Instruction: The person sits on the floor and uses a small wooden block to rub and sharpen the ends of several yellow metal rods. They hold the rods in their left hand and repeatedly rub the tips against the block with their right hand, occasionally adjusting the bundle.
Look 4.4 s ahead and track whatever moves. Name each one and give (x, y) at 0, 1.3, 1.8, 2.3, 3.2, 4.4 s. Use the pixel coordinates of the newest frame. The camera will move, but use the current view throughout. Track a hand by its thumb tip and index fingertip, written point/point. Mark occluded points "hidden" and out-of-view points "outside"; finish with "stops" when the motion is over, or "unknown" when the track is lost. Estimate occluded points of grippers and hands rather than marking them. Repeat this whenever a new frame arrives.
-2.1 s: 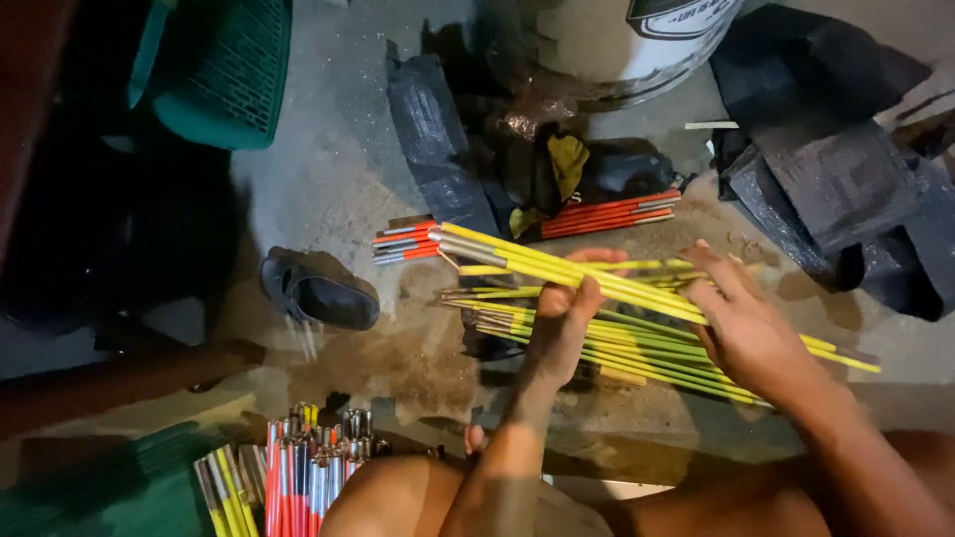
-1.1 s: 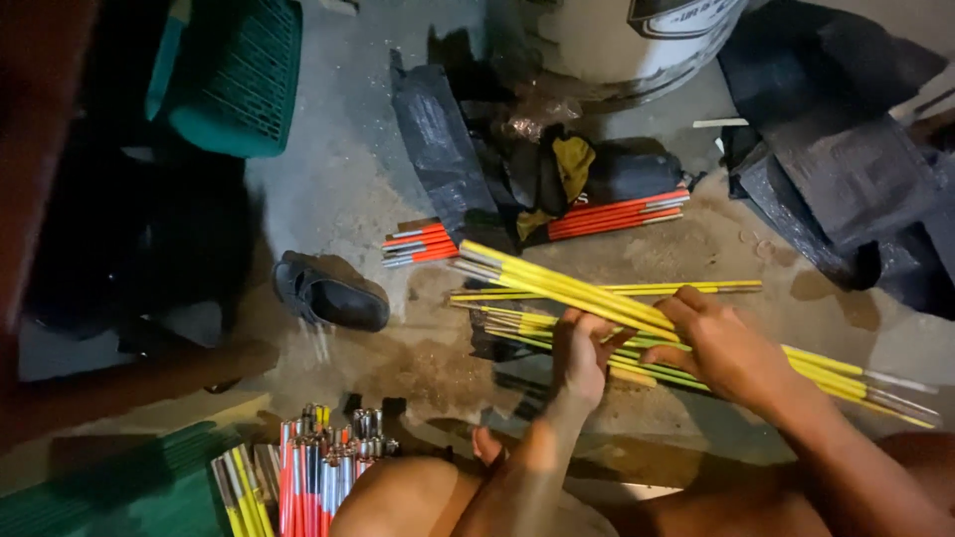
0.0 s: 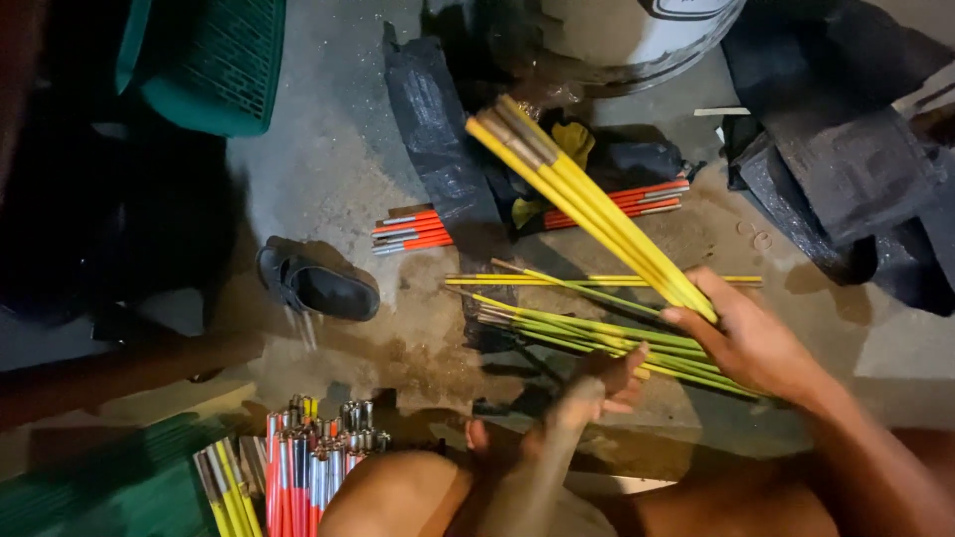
bundle of yellow metal-tipped rods: (619, 236) (643, 270) (684, 234) (617, 263) (697, 504) (720, 470)
single yellow metal-tipped rod: (604, 280) (660, 231) (687, 249) stops
single yellow metal-tipped rod: (619, 303) (546, 275) (554, 321) (564, 326) hidden hidden
left hand: (648, 342)/(641, 369) (621, 293)/(623, 229) (598, 279)/(608, 278) (543, 304)/(554, 313) outside/(706, 504) (695, 488)/(722, 492)
right hand: (672, 315)/(676, 305) (709, 327)/(723, 324) (675, 326)/(696, 304) (654, 360)/(673, 344) (629, 415)/(596, 393) (642, 391)/(669, 372)

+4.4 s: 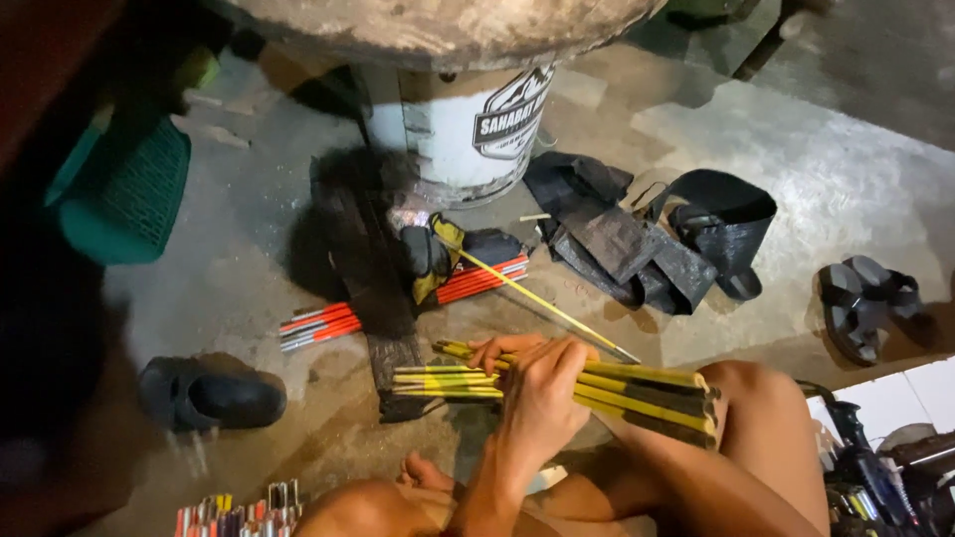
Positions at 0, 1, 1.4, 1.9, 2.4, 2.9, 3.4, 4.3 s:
bundle of yellow metal-tipped rods: (589, 385) (302, 377) (369, 338) (481, 364) (461, 489) (511, 520) (496, 483) (527, 433)
small wooden-handled tool: hidden hidden (507, 406) (562, 385) (567, 386) (574, 392) (573, 382) (570, 299)
left hand: (575, 381)/(584, 361) (341, 329)/(336, 346) (398, 310)/(386, 310) (485, 386)/(489, 343) (455, 517)/(407, 467) (550, 484)/(539, 490) (538, 455)/(510, 456) (555, 403)/(553, 415)
right hand: (534, 366)/(548, 357) (531, 405)/(522, 395) (525, 420)/(526, 414) (549, 373)/(565, 392) (543, 386)/(521, 382) (524, 408)/(533, 402) (530, 396)/(537, 402) (568, 315)/(567, 289)

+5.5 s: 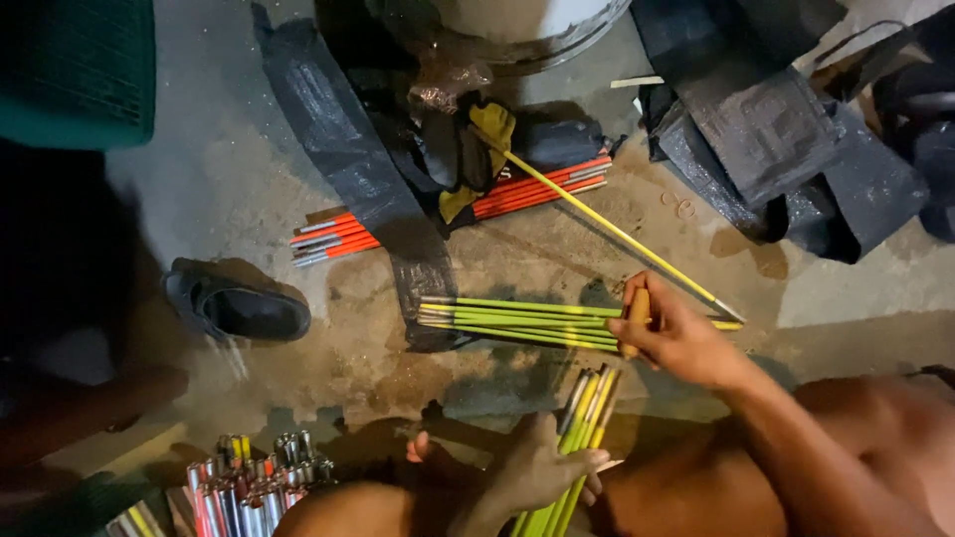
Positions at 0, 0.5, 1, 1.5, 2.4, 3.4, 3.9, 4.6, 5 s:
bundle of yellow metal-tipped rods: (567, 465) (544, 478) (525, 508) (533, 485) (539, 481) (545, 485) (532, 482) (538, 478) (546, 479)
small wooden-handled tool: (637, 319) (630, 308) (612, 324) (619, 315) (639, 309) (613, 340) (620, 337) (611, 350) (601, 358)
left hand: (607, 451)/(579, 441) (595, 427)/(590, 444) (585, 417)/(593, 426) (596, 420)/(561, 390) (593, 428)/(580, 422) (603, 434)/(555, 430) (592, 421)/(583, 418) (592, 427)/(540, 421) (607, 435)/(580, 440)
right hand: (608, 325)/(628, 316) (610, 319)/(624, 297) (594, 329)/(604, 310) (605, 327)/(609, 303) (614, 319)/(627, 285) (591, 364)/(607, 347) (595, 345)/(608, 323) (584, 360)/(603, 343) (588, 360)/(596, 353)

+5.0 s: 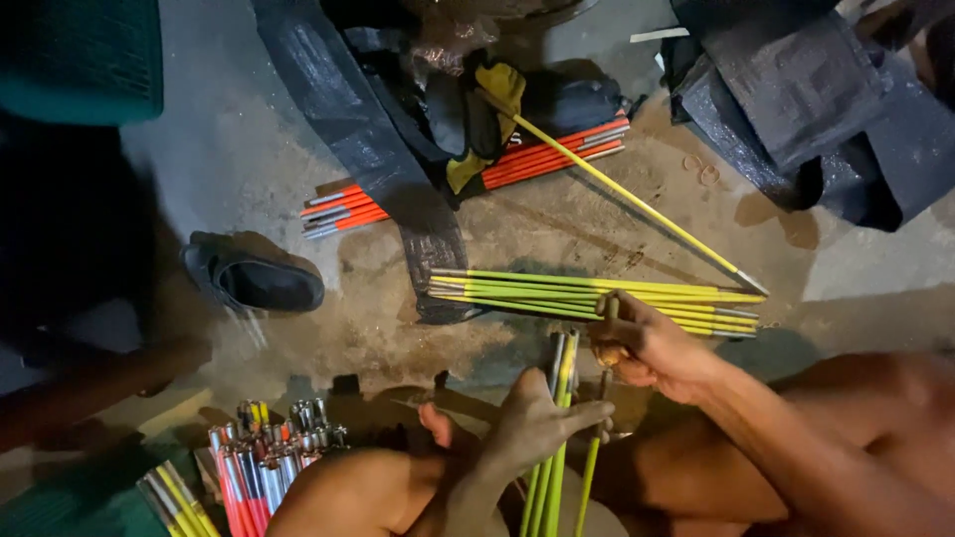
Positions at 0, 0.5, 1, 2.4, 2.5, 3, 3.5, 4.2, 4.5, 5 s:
bundle of yellow metal-tipped rods: (552, 450) (559, 451) (549, 448) (560, 456) (558, 455) (557, 493) outside (548, 470) (543, 488) (539, 497)
small wooden-handled tool: (610, 331) (600, 340) (641, 282) (612, 338) (615, 332) (628, 338) (601, 377) (652, 325) (658, 335) (628, 334)
left hand: (615, 409)/(587, 413) (618, 420)/(576, 408) (605, 404)/(560, 401) (615, 415)/(576, 409) (613, 415)/(562, 403) (613, 432)/(609, 451) (607, 529)/(574, 495) (616, 428)/(587, 414) (614, 441)/(569, 411) (612, 443)/(583, 438)
right hand: (597, 333)/(605, 326) (584, 358)/(590, 303) (632, 291)/(624, 251) (596, 332)/(598, 323) (602, 336)/(628, 334) (607, 338)/(621, 319) (581, 378)/(586, 375) (634, 324)/(643, 302) (655, 329)/(656, 294) (626, 328)/(620, 293)

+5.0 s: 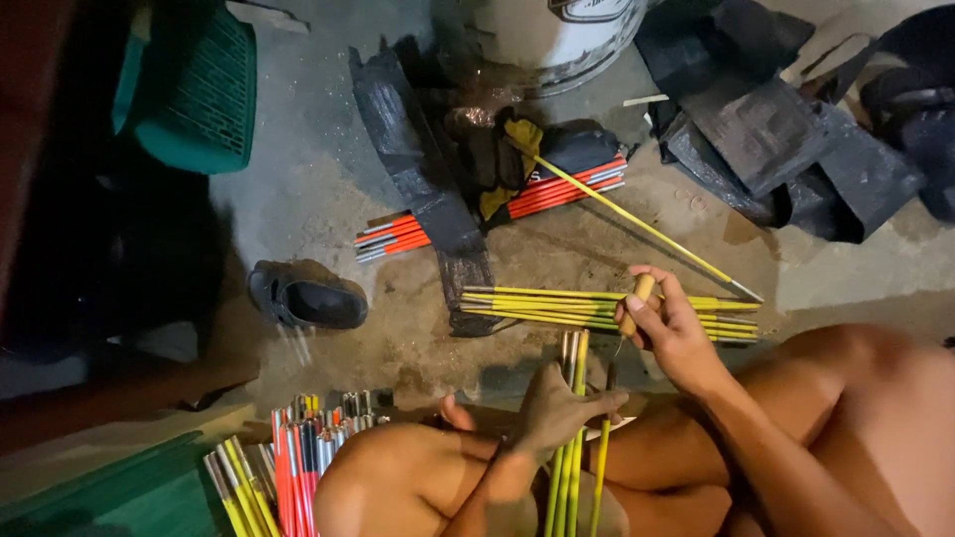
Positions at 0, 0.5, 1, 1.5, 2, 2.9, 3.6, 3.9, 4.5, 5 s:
small wooden-handled tool: (636, 304) (606, 323) (617, 316) (623, 316) (627, 317) (601, 327) (608, 331) (623, 315) stops
left hand: (629, 392)/(604, 392) (624, 393)/(581, 380) (614, 395)/(573, 384) (622, 394)/(562, 381) (623, 401)/(560, 383) (614, 393)/(559, 376) (618, 401)/(569, 392) (617, 397)/(566, 387) (621, 396)/(574, 395) (612, 383)/(559, 389)
right hand: (633, 297)/(626, 273) (610, 345)/(585, 306) (598, 332)/(604, 304) (626, 336)/(612, 306) (625, 324)/(623, 320) (595, 339)/(584, 304) (599, 343)/(594, 313) (607, 324)/(606, 304) (604, 328)/(609, 310) (612, 322)/(611, 296)

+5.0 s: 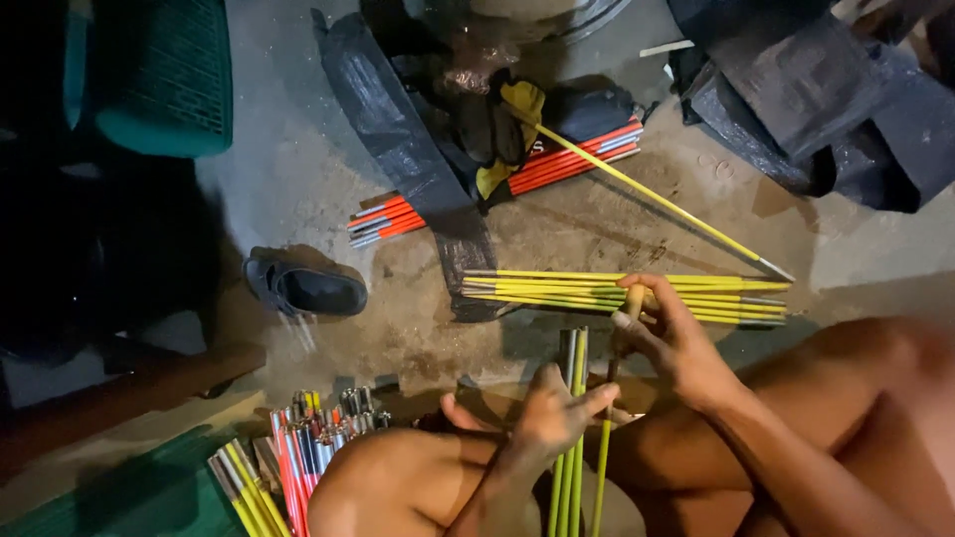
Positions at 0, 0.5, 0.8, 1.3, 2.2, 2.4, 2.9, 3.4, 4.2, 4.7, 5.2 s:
small wooden-handled tool: (630, 313) (629, 305) (627, 307) (612, 325) (611, 337) (632, 318) (637, 323) (617, 321) (618, 324) (610, 341) (627, 324)
left hand: (617, 385)/(563, 382) (613, 386)/(603, 387) (623, 390)/(618, 396) (626, 397)/(620, 412) (632, 404)/(629, 391) (621, 395)/(607, 395) (621, 398)/(598, 397) (623, 394)/(606, 385) (613, 397)/(588, 399) (614, 402)/(596, 379) (614, 396)/(582, 398)
right hand: (619, 320)/(618, 290) (623, 317)/(620, 281) (624, 317)/(618, 281) (601, 341)/(602, 306) (603, 351)/(595, 323) (614, 329)/(619, 296) (620, 322)/(625, 307) (604, 332)/(604, 299) (606, 329)/(606, 307) (599, 351)/(596, 328) (608, 330)/(614, 318)

